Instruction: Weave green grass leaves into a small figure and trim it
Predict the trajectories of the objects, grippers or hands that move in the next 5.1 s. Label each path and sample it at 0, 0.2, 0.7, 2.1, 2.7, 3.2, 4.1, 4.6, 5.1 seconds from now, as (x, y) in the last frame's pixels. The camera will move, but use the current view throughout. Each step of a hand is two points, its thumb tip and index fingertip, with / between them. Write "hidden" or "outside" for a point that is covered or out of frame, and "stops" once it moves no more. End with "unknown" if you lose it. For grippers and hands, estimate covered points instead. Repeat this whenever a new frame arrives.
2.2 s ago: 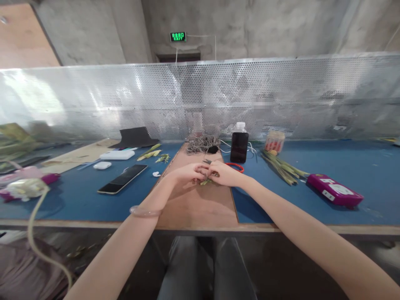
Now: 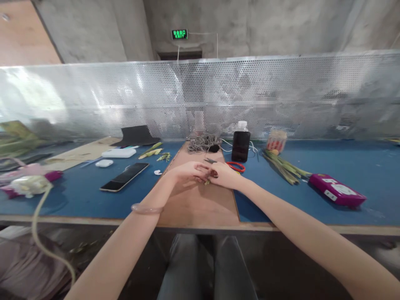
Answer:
left hand: (207, 179)/(213, 171) (207, 178)/(212, 169) (208, 176)/(210, 170) (208, 178)/(208, 178) (207, 176)/(208, 176) (207, 177)/(208, 176) (207, 178)/(208, 176) (207, 179)/(207, 178) (207, 179)/(206, 180)

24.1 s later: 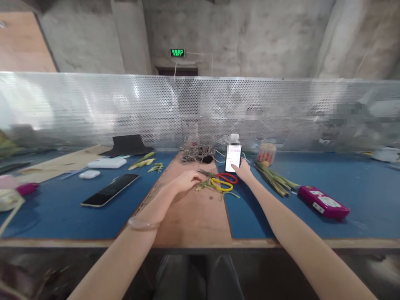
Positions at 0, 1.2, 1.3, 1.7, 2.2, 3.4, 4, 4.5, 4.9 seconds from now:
right hand: (232, 164)/(236, 161) (205, 186)/(203, 185) (207, 185)/(204, 186) (204, 188)/(203, 186) (204, 184)/(203, 185) (210, 181)/(210, 181) stops

